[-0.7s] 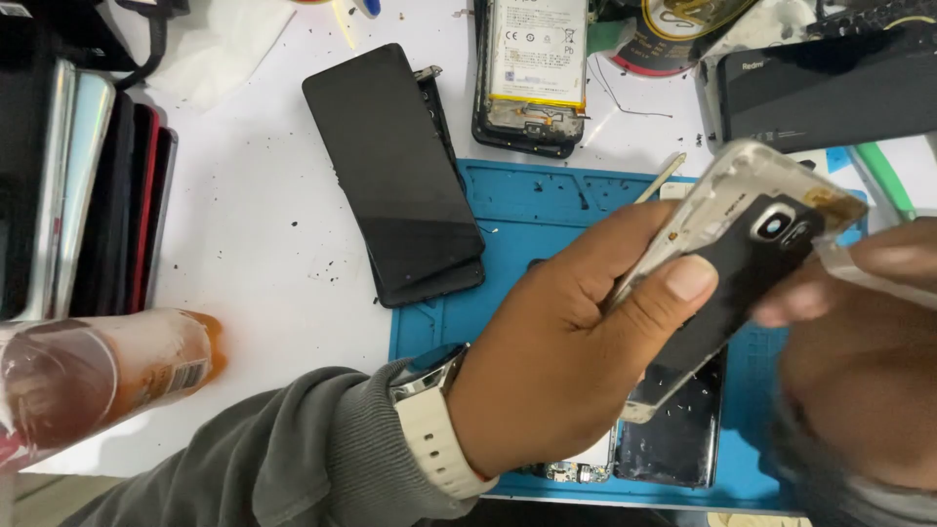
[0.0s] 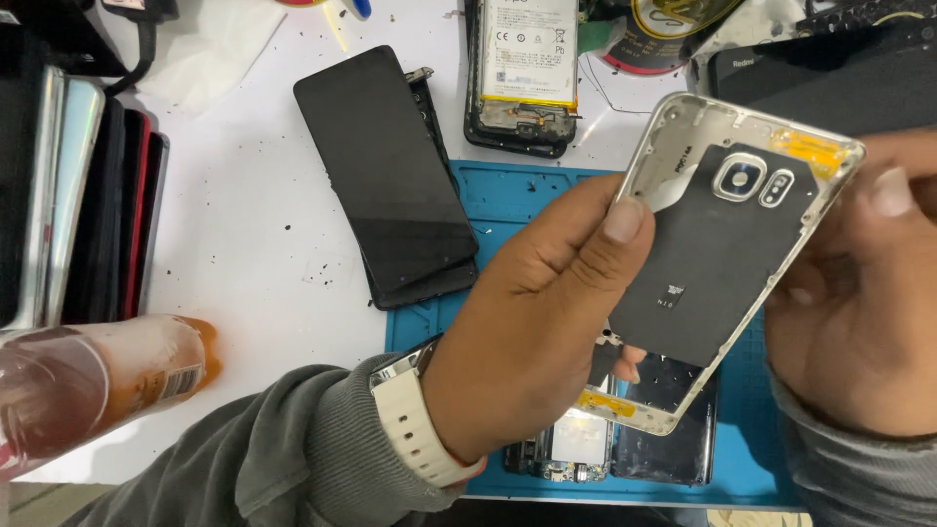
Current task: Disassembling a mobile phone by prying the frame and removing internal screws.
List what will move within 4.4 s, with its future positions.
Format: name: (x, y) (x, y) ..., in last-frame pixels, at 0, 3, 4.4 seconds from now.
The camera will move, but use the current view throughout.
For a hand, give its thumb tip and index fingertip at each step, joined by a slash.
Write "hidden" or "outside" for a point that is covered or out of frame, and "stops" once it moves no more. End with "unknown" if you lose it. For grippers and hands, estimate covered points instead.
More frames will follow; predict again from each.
silver phone midframe with black panel: (710, 261) (744, 109) (758, 110)
phone body with exposed battery: (564, 432) (573, 382) (576, 338)
left hand: (638, 211)/(704, 201) (571, 311)/(578, 312) (601, 367)/(548, 339)
right hand: (876, 176)/(819, 185) (863, 184)/(840, 125) (891, 155)/(879, 114)

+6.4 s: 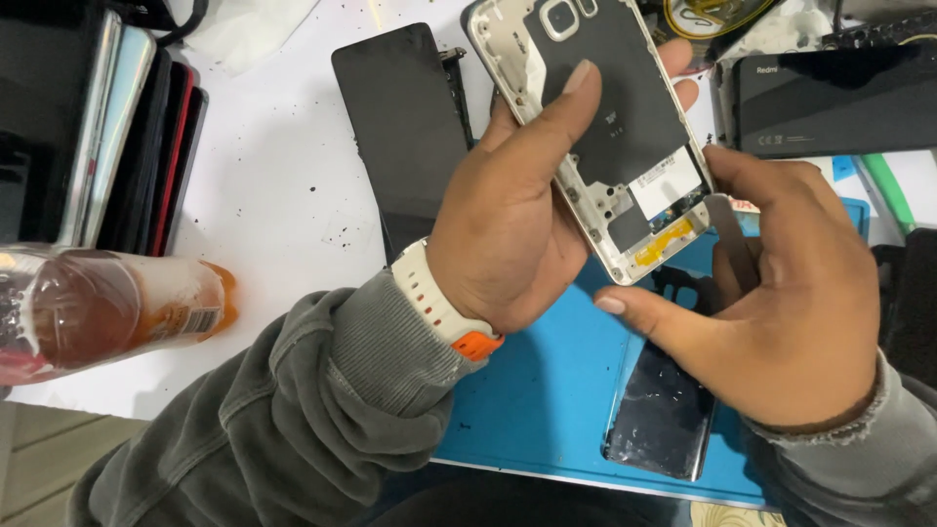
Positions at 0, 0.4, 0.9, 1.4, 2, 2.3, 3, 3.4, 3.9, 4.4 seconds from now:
silver phone midframe with black panel: (603, 124) (613, 115) (633, 130) (709, 80) (701, 222) (692, 285) (726, 268) (748, 190) (762, 198) (682, 135)
phone body with exposed battery: (603, 129) (613, 120) (633, 133) (708, 83) (700, 225) (692, 288) (726, 271) (748, 193) (762, 201) (682, 138)
curved metal tweezers: (735, 246) (721, 240) (766, 202) (817, 176) (844, 167) (873, 184) (936, 141) (907, 144) (921, 147) (808, 172)
left hand: (583, 81)/(614, 16) (601, 95)/(605, 26) (621, 108)/(647, 56) (702, 184)/(695, 158) (679, 151)/(632, 212) (728, 187)/(704, 227) (716, 200)/(620, 250) (698, 188)/(724, 190) (692, 210)/(740, 202) (631, 123)/(675, 95)
right hand: (611, 311)/(717, 151) (614, 300)/(724, 151) (703, 213)/(685, 202) (765, 190)/(728, 177) (793, 197)/(758, 183) (798, 192)/(789, 197) (868, 146)/(853, 150) (830, 151)/(824, 163) (852, 160)/(847, 160) (750, 182)/(735, 171)

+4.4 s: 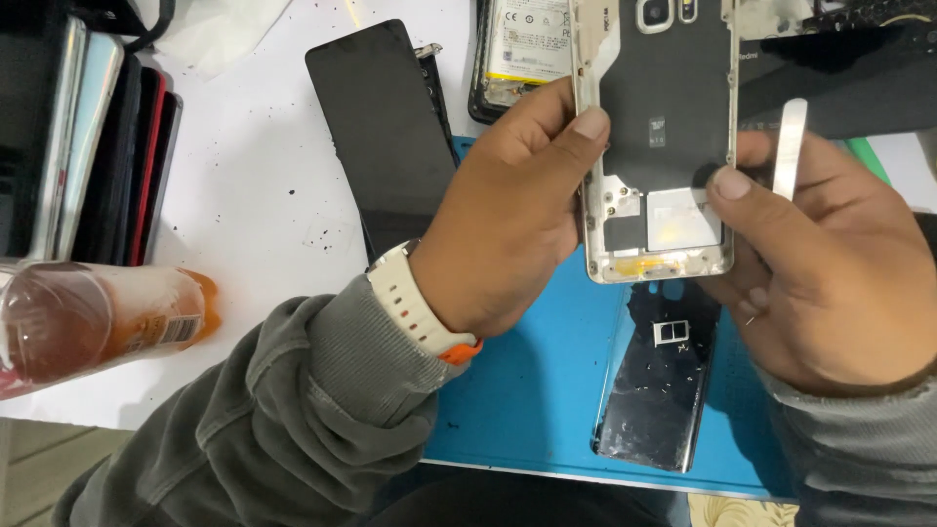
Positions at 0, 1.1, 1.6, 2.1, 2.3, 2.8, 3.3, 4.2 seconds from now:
silver phone midframe with black panel: (659, 124) (770, 208) (740, 238) (741, 241) (746, 242) (740, 209) (754, 217) (750, 206)
phone body with exposed battery: (659, 127) (770, 208) (740, 238) (741, 241) (746, 242) (740, 209) (754, 217) (750, 206)
curved metal tweezers: (788, 158) (894, 264) (760, 317) (726, 350) (726, 362) (700, 329) (705, 327) (719, 282)
left hand: (604, 114)/(649, 84) (695, 251)/(738, 160) (677, 347)/(735, 230) (680, 345)/(790, 167) (685, 352)/(794, 166) (683, 355)/(752, 159) (699, 316)/(784, 160) (706, 289)/(763, 176)
right hand: (729, 171)/(715, 160) (835, 195)/(789, 214) (778, 347)/(754, 314) (773, 375)/(760, 343) (770, 379)/(769, 365) (745, 353)/(742, 327) (772, 364)/(728, 310) (779, 323)/(790, 315)

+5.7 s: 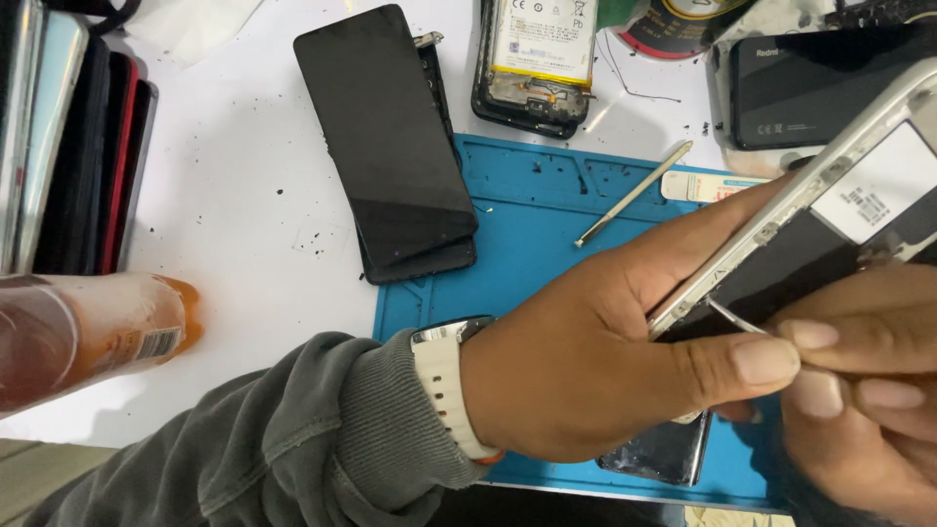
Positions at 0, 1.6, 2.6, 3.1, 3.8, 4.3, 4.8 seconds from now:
silver phone midframe with black panel: (798, 249) (800, 243) (791, 274) (786, 277) (778, 268) (771, 261) (778, 278)
phone body with exposed battery: (798, 249) (800, 243) (791, 274) (786, 277) (778, 268) (771, 261) (778, 278)
curved metal tweezers: (747, 325) (814, 326) (790, 308) (765, 329) (785, 277) (760, 270) (758, 305)
left hand: (779, 354)/(831, 185) (797, 357)/(838, 169) (772, 346)/(776, 296) (780, 371)/(825, 190) (774, 325)/(798, 177) (775, 312)/(801, 181) (786, 344)/(815, 186)
right hand: (814, 369)/(788, 324) (842, 357)/(831, 298) (834, 367)/(831, 331) (824, 366)/(797, 314) (853, 309)/(867, 326) (821, 286)/(856, 322) (831, 318)/(792, 302)

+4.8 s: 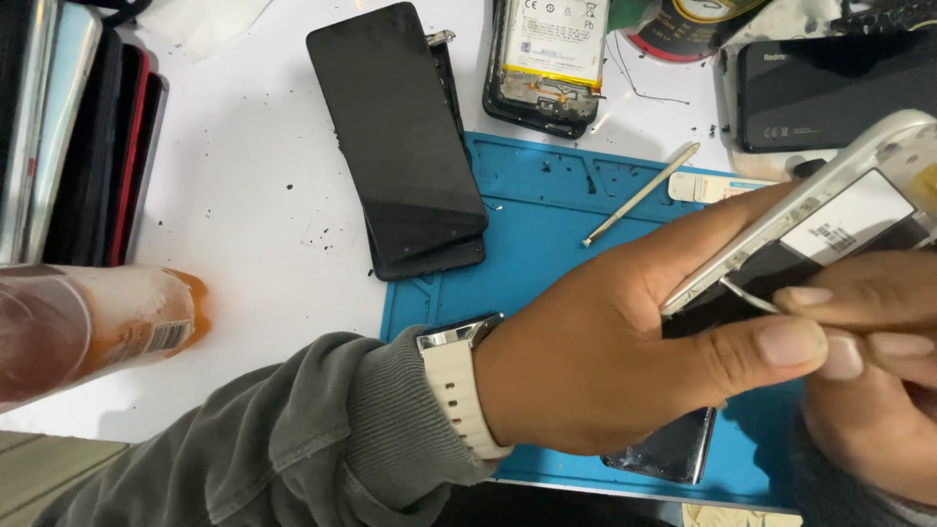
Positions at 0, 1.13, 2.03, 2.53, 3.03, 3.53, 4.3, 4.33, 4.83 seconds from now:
silver phone midframe with black panel: (791, 271) (791, 259) (772, 247) (767, 267) (760, 315) (787, 315) (641, 210) (636, 203) (622, 186)
phone body with exposed battery: (791, 271) (791, 259) (772, 247) (767, 267) (760, 315) (787, 315) (641, 210) (636, 203) (622, 186)
curved metal tweezers: (761, 303) (800, 271) hidden hidden hidden hidden (868, 144) (856, 152) (782, 215)
left hand: (802, 333)/(825, 182) (811, 314)/(822, 173) (718, 391)/(813, 159) (726, 382)/(797, 188) (757, 276)/(822, 249) (739, 318)/(836, 259) (593, 114)/(636, 178) (586, 116)/(601, 177) (547, 113)/(530, 168)
right hand: (833, 316)/(795, 300) (849, 297)/(843, 299) (823, 307)/(837, 270) (847, 253)/(816, 264) (852, 199)/(823, 197) (903, 224)/(870, 198) (831, 153)/(829, 133) (822, 159)/(827, 145) (726, 272)/(739, 233)

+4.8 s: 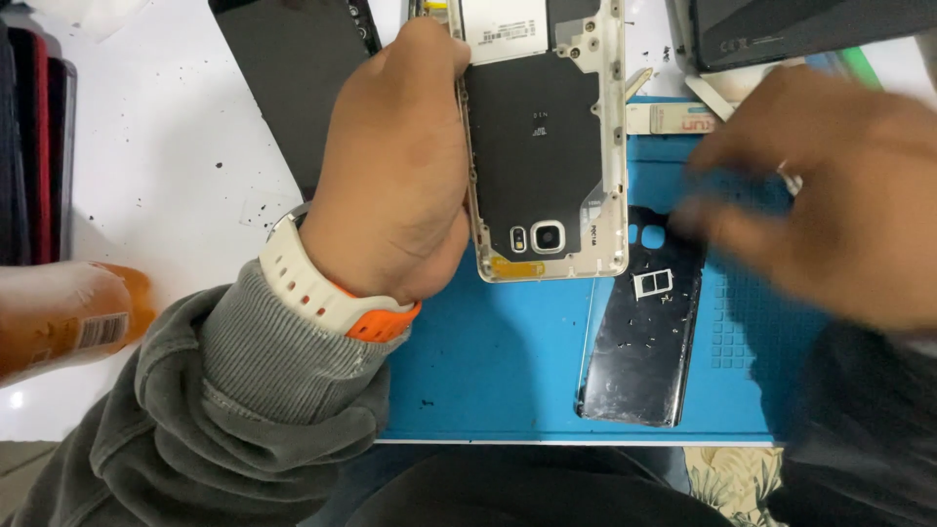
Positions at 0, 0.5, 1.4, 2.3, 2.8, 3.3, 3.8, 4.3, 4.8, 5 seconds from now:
silver phone midframe with black panel: (542, 117) (536, 105) (548, 99) (544, 103) (525, 100) (528, 126) (531, 246) (500, 317) (511, 327) (506, 326)
phone body with exposed battery: (542, 117) (536, 105) (548, 99) (544, 103) (525, 100) (528, 126) (531, 246) (500, 317) (511, 327) (506, 326)
silver SIM card tray: (653, 283) (648, 298) (563, 290) (567, 268) hidden hidden hidden hidden hidden hidden
left hand: (449, 44)/(437, 107) (434, 74)/(408, 118) (446, 59)/(481, 47) (444, 69)/(476, 50) (425, 40)/(412, 94) (431, 106)/(415, 126) (478, 160)/(536, 187) (467, 243)/(460, 255) (435, 297)/(465, 289) (474, 261)/(462, 274)
right hand: (687, 206)/(696, 162) (668, 309)/(667, 292) (605, 329)/(604, 320) (604, 305)/(588, 263) (741, 227)/(719, 208) (764, 66)/(785, 50) (649, 178)/(651, 154) (636, 185)/(645, 191) (637, 194)/(645, 180) (598, 254)/(591, 252)

